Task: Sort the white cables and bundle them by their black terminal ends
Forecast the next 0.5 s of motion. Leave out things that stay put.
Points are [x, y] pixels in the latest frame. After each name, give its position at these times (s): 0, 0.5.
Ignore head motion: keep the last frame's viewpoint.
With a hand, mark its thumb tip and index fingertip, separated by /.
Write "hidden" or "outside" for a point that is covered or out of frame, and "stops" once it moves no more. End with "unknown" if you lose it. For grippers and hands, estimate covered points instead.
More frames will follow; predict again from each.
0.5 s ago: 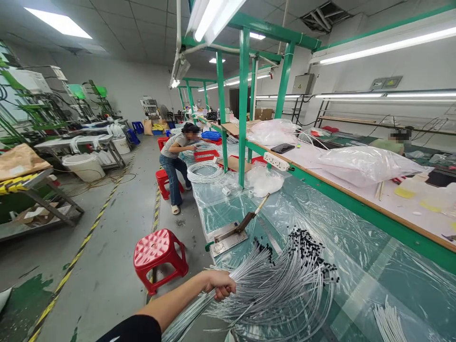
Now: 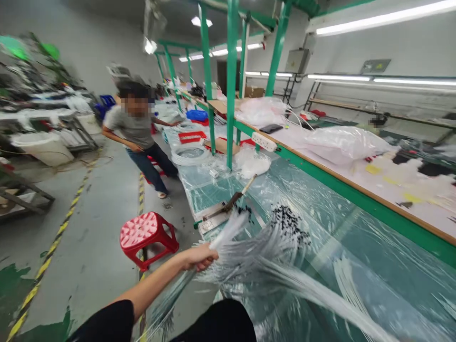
thick bundle of white cables with black ends: [203, 256] [210, 249]
left hand: [220, 262]/[208, 256] [223, 252]/[234, 241]

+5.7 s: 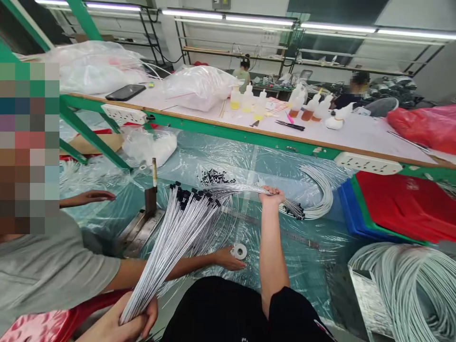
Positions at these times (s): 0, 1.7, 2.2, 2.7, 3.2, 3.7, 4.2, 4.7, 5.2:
thick bundle of white cables with black ends: hidden hidden [293, 273] [348, 324] [337, 246] [340, 204] [344, 225] [340, 295] [354, 293]

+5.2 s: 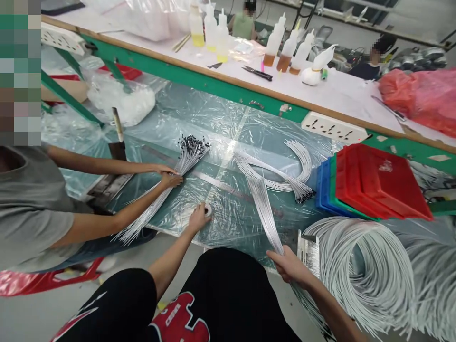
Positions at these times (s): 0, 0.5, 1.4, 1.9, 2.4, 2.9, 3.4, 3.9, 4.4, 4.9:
thick bundle of white cables with black ends: [279, 249] [282, 236] [282, 243] [268, 241] [268, 242] [251, 242] [262, 229] [258, 220] [249, 223] [246, 227]
small roll of clear wrapping film: [207, 210] [242, 225] [261, 248] [247, 251] [246, 246] [236, 249] [230, 235] [224, 239] [222, 235] [222, 236]
left hand: [212, 217]/[208, 204] [244, 231]/[244, 218] [263, 240]/[269, 242] [266, 215]/[267, 216] [237, 230]/[240, 233] [225, 231]/[232, 234] [230, 219]/[232, 224] [235, 227]/[237, 229] [242, 212]/[242, 213] [245, 215]/[241, 222]
right hand: [264, 252]/[279, 259] [265, 229]/[265, 237] [264, 237]/[279, 247] [251, 249]/[271, 248] [249, 239]/[266, 244] [237, 245]/[257, 247] [240, 224]/[248, 234] [239, 226]/[253, 224] [229, 231]/[244, 229] [231, 230]/[246, 232]

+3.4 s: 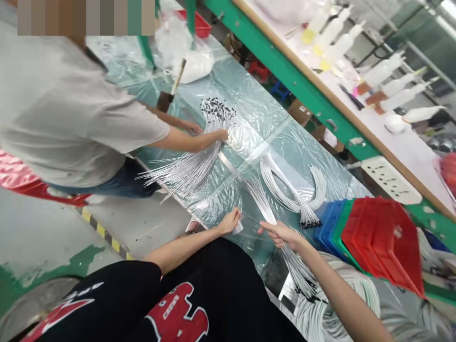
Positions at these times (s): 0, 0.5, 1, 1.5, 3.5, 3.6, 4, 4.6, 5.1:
thick bundle of white cables with black ends: [278, 234] [273, 224] [264, 223] [260, 225] [252, 250] [253, 249] [254, 247] [253, 248] [294, 226]
small roll of clear wrapping film: [237, 225] [238, 226] [243, 222] [240, 223] [240, 219] [243, 218] [257, 213] [282, 199] [291, 223]
left hand: [243, 211]/[242, 216] [250, 220]/[249, 223] [265, 210]/[262, 211] [264, 214]/[258, 219] [252, 226]/[252, 221] unknown
right hand: [259, 221]/[260, 232] [253, 221]/[267, 226] [244, 222]/[257, 226] [245, 222]/[259, 230] [236, 247]/[249, 258] [237, 246]/[250, 258] [238, 244]/[251, 254] [239, 243]/[252, 255] [283, 209]/[290, 226]

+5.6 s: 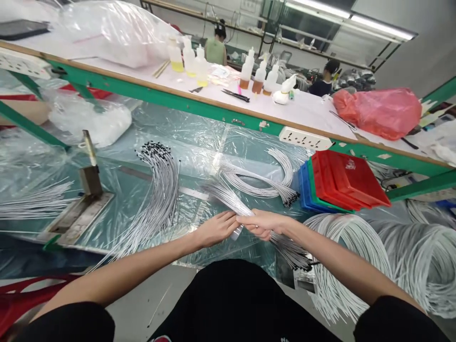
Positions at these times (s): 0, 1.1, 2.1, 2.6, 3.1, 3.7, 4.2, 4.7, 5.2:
thick bundle of white cables with black ends: [255, 221] [247, 243] [253, 244] [266, 215] [267, 211] [266, 212] [246, 252] [252, 253] [248, 270]
small roll of clear wrapping film: [235, 231] [232, 231] [257, 219] [235, 251] [206, 273] [202, 263] [236, 219] [229, 230] [231, 239]
left hand: [229, 226]/[240, 224] [216, 256]/[223, 249] [246, 223]/[257, 215] [229, 238]/[246, 237] [190, 277]/[213, 265] [195, 259]/[206, 255] [239, 215]/[241, 216] [230, 236]/[238, 231] [215, 263]/[221, 276]
right hand: [234, 219]/[257, 224] [229, 250]/[242, 252] [235, 239]/[245, 248] [249, 211]/[264, 220] [250, 212]/[265, 213] [246, 218]/[264, 216] [235, 270]/[256, 264] [239, 268]/[250, 262] [239, 289]/[250, 280]

